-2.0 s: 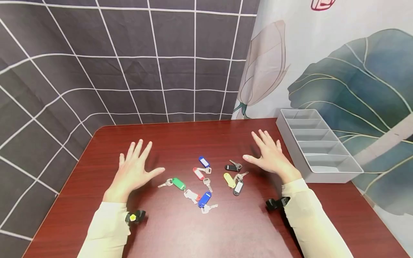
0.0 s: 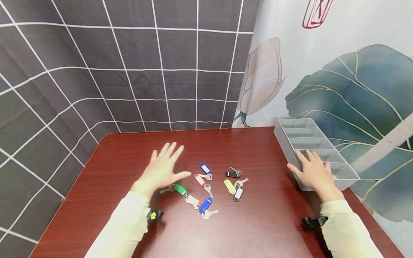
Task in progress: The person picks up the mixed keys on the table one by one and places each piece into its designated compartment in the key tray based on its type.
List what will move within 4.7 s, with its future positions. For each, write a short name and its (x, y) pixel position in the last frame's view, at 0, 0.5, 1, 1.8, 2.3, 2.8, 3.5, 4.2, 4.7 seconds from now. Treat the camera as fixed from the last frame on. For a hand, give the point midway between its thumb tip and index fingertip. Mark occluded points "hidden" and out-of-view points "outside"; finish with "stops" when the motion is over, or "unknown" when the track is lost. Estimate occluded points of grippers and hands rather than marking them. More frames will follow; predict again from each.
gray divided key tray: (314, 153) (309, 153) (305, 153) (278, 152) (266, 152) (250, 154) (240, 157) (231, 154) (222, 151)
left hand: (189, 160) (243, 149) unknown

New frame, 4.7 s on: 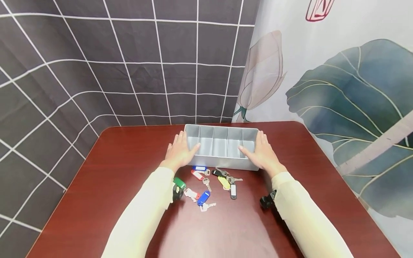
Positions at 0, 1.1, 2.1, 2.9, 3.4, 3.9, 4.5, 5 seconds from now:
gray divided key tray: (221, 146) (208, 148) stops
left hand: (194, 138) (180, 142) unknown

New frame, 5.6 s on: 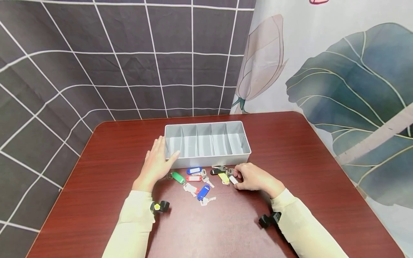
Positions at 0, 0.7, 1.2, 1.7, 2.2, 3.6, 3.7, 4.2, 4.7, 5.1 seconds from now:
key with black tag and white label: (233, 179) (232, 179) (233, 179) (235, 177) (236, 173) (240, 152) (239, 151) (240, 143) (241, 136) (241, 131)
right hand: (240, 183) (244, 183) (244, 182) (242, 177) (244, 171) (250, 150) (250, 148) (251, 140) (252, 131) (252, 128)

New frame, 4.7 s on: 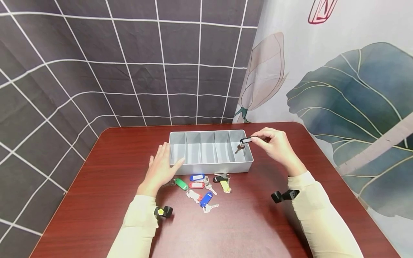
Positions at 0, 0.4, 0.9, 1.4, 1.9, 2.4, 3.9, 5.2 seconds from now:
key with black tag and white label: (244, 143) (244, 139) (242, 138) (240, 138) (239, 141) (240, 144) (239, 149) (239, 149)
right hand: (255, 139) (254, 135) (251, 134) (247, 133) (245, 136) (245, 139) (247, 140) (229, 166)

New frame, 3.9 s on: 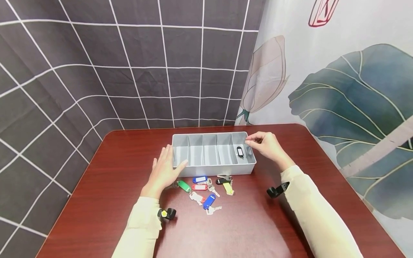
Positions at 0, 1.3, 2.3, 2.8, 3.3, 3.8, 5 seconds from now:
right hand: (249, 141) (231, 167) (223, 185) (223, 185) (224, 186) (224, 187) (233, 187)

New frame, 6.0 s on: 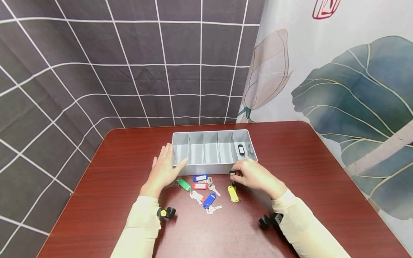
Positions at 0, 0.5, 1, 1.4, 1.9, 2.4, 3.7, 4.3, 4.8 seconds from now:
key with black tag: (233, 175) (233, 170) (239, 162) (245, 156) (248, 149) (250, 141) (246, 141) (243, 140) (243, 147)
right hand: (235, 179) (239, 174) (244, 165) (248, 158) (252, 150) (253, 142) (248, 141) stops

